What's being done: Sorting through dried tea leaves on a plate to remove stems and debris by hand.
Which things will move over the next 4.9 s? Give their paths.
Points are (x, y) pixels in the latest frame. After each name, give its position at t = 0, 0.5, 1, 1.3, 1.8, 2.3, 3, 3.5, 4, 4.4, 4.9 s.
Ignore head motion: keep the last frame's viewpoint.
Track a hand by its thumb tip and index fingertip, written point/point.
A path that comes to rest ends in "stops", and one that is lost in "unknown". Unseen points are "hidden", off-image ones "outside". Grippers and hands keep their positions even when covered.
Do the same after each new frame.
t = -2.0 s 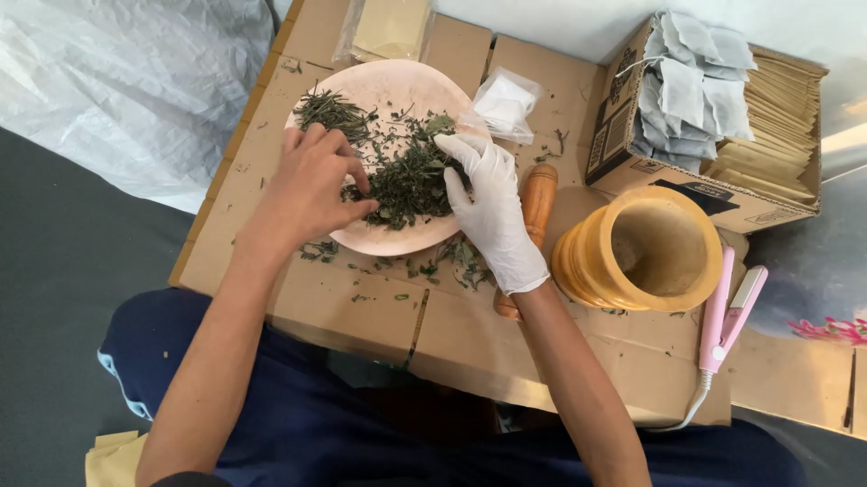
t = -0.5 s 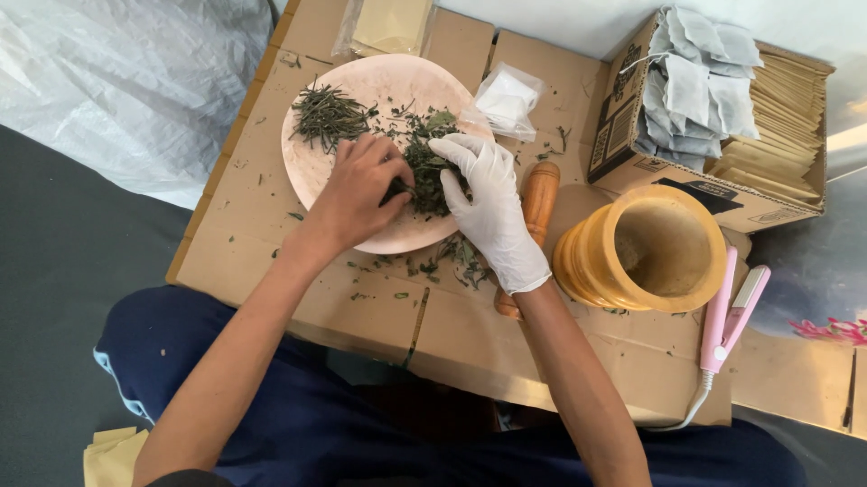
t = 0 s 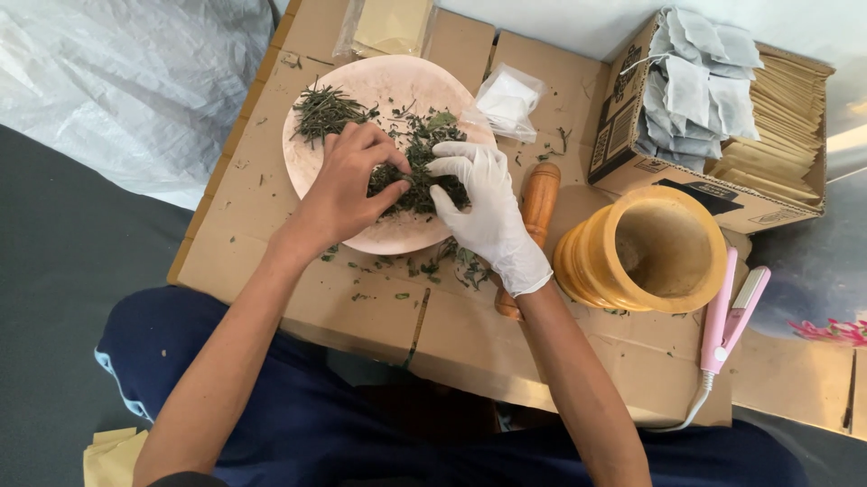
dried tea stem: (416, 177) (420, 180) (419, 178) (412, 167) (413, 176) (415, 179) (417, 162) (412, 169) (387, 150) (310, 98) hidden
left hand: (406, 183)/(405, 176) (412, 188)/(410, 180) (412, 185)/(412, 174) (395, 174)/(402, 161) (406, 184)/(408, 179) (407, 188)/(408, 182) (408, 165)/(405, 162) (391, 183)/(402, 164) (384, 158)/(384, 150) (308, 98)/(302, 98) (394, 159)/(377, 142)
right hand: (431, 187)/(428, 169) (420, 184)/(426, 176) (422, 179)/(421, 179) (432, 173)/(427, 167) (437, 166)/(431, 160) (431, 176)/(425, 167) (441, 178)/(435, 193) (439, 180)/(437, 184) (439, 176)/(432, 169) (443, 177)/(431, 159) (444, 171)/(432, 154)

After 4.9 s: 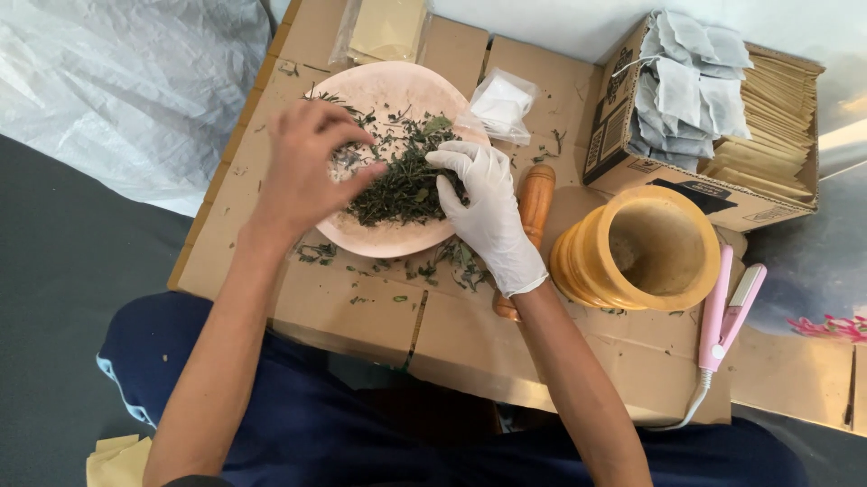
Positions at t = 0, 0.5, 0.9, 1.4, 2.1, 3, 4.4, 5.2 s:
dried tea stem: hidden hidden (414, 190) (419, 191) (412, 176) (412, 179) (414, 168) (308, 108)
left hand: (389, 164)/(372, 147) (407, 198)/(403, 180) (412, 193)/(400, 188) (420, 195)/(409, 189) (403, 175)/(401, 174) (404, 183)/(404, 183) (408, 169)/(409, 178) (308, 111)/(301, 100)
right hand: (439, 175)/(427, 159) (438, 175)/(425, 157) (427, 186)/(416, 169) (417, 187)/(425, 185) (442, 161)/(444, 161) (425, 180)/(436, 157) (439, 171)/(431, 161) (436, 177)/(427, 158)

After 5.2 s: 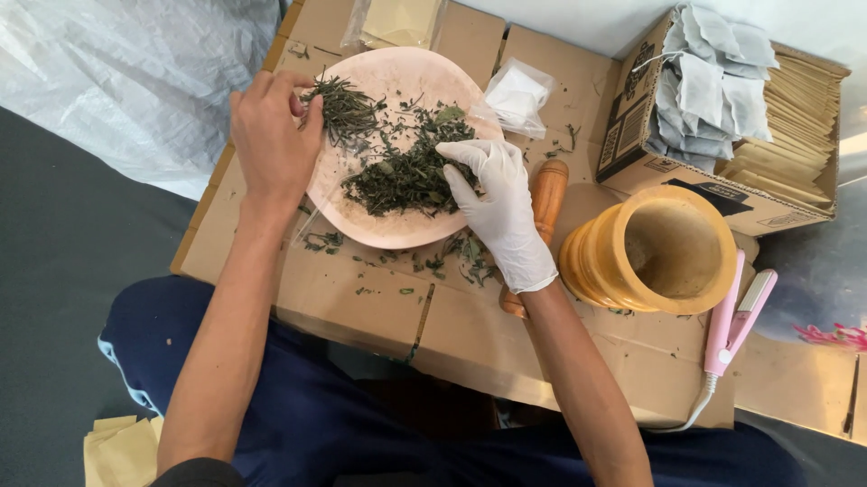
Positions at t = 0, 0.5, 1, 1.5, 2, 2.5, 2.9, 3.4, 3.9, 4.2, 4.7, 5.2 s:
dried tea stem: hidden hidden (418, 184) (420, 184) (419, 173) (428, 180) (428, 182) (427, 187) (434, 175) (424, 164) (423, 161) (327, 96)
left hand: (319, 94)/(313, 83) (379, 215)/(373, 208) (410, 190)/(407, 188) (412, 191)/(412, 189) (406, 178)/(406, 179) (420, 190)/(418, 187) (424, 192)/(419, 190) (425, 193)/(419, 189) (429, 188)/(426, 172) (419, 169)/(418, 167) (418, 164)/(415, 163) (325, 93)/(321, 102)
right hand: (449, 169)/(440, 148) (442, 165)/(436, 146) (422, 185)/(416, 173) (421, 187)/(411, 174) (442, 169)/(435, 150) (431, 182)/(427, 151) (417, 180)/(425, 159) (422, 178)/(429, 160) (425, 172)/(442, 149) (429, 172)/(443, 147) (438, 172)/(437, 154) (444, 170)/(436, 160)

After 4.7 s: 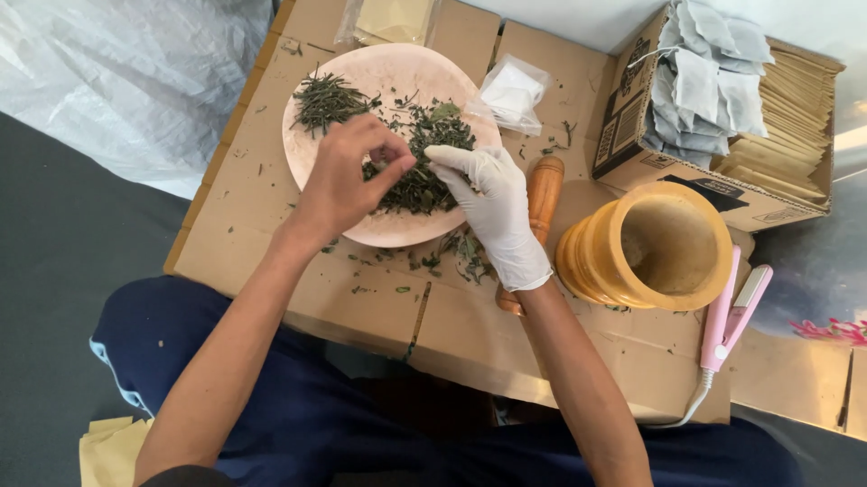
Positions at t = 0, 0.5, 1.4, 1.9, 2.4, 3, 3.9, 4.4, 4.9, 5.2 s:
dried tea stem: (419, 160) (322, 94) hidden hidden hidden hidden hidden hidden hidden hidden
dried tea stem: hidden hidden (424, 192) (418, 178) (384, 134) (320, 88) hidden hidden hidden hidden
dried tea stem: hidden hidden hidden hidden hidden hidden (431, 177) (425, 171) (370, 115) (320, 84)
left hand: (413, 162)/(410, 162) (319, 91)/(316, 100) (420, 201)/(416, 182) (409, 181)/(408, 181) (382, 143)/(380, 140) (320, 88)/(310, 81) (423, 182)/(423, 170) (418, 171)/(411, 168) (373, 114)/(363, 114) (318, 85)/(313, 87)
right hand: (434, 170)/(433, 152) (440, 169)/(432, 159) (429, 200)/(431, 186) (430, 179)/(428, 171) (450, 158)/(437, 132) (460, 173)/(443, 160) (435, 182)/(440, 176) (430, 181)/(436, 176) (457, 162)/(444, 154) (466, 166)/(447, 143)

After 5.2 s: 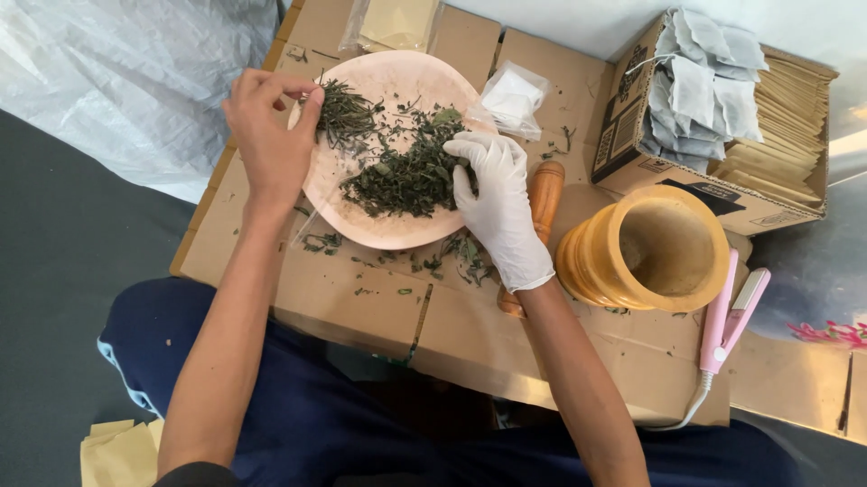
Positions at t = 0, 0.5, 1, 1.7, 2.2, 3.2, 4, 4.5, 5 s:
dried tea stem: hidden hidden hidden (429, 172) (432, 168) (337, 110) hidden hidden hidden
left hand: (323, 90)/(318, 93) (358, 102)/(350, 98) (420, 191)/(418, 179) (428, 176)/(423, 172) (427, 174)/(422, 170) (335, 105)/(331, 112) (412, 157)/(412, 152) (422, 171)/(416, 167) (424, 175)/(418, 174)
right hand: (467, 170)/(448, 147) (465, 176)/(462, 128) (455, 178)/(448, 149) (453, 166)/(441, 146) (444, 165)/(439, 161) (470, 164)/(465, 127) (450, 173)/(438, 144) (438, 169)/(432, 147) (456, 141)/(455, 136)

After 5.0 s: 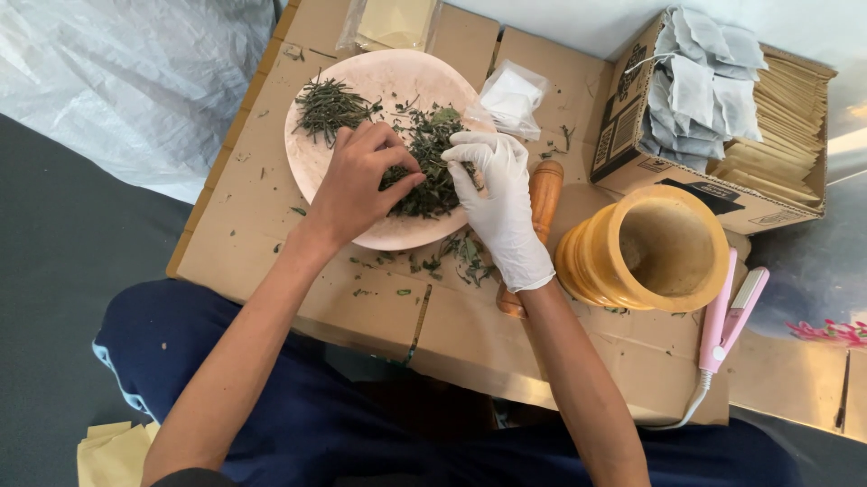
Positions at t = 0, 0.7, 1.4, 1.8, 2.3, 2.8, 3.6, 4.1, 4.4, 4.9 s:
dried tea stem: (427, 174) (427, 167) (419, 158) (400, 142) (402, 139) (364, 114) hidden hidden hidden hidden
dried tea leaf sprig: hidden hidden hidden hidden hidden hidden hidden hidden (428, 159) (448, 164)
left hand: (421, 175)/(415, 173) (420, 169)/(419, 168) (414, 156)/(411, 161) (400, 142)/(395, 147) (402, 145)/(401, 143) (362, 109)/(359, 114) (408, 158)/(391, 132) (420, 174)/(412, 168) (422, 161)/(415, 160) (410, 153)/(405, 151)
right hand: (453, 140)/(452, 135) (435, 166)/(436, 144) (434, 171)/(437, 170) (438, 168)/(436, 162) (431, 171)/(428, 162) (445, 167)/(443, 126) (463, 163)/(450, 122) (454, 163)/(444, 124) (431, 171)/(426, 135) (443, 170)/(445, 146)

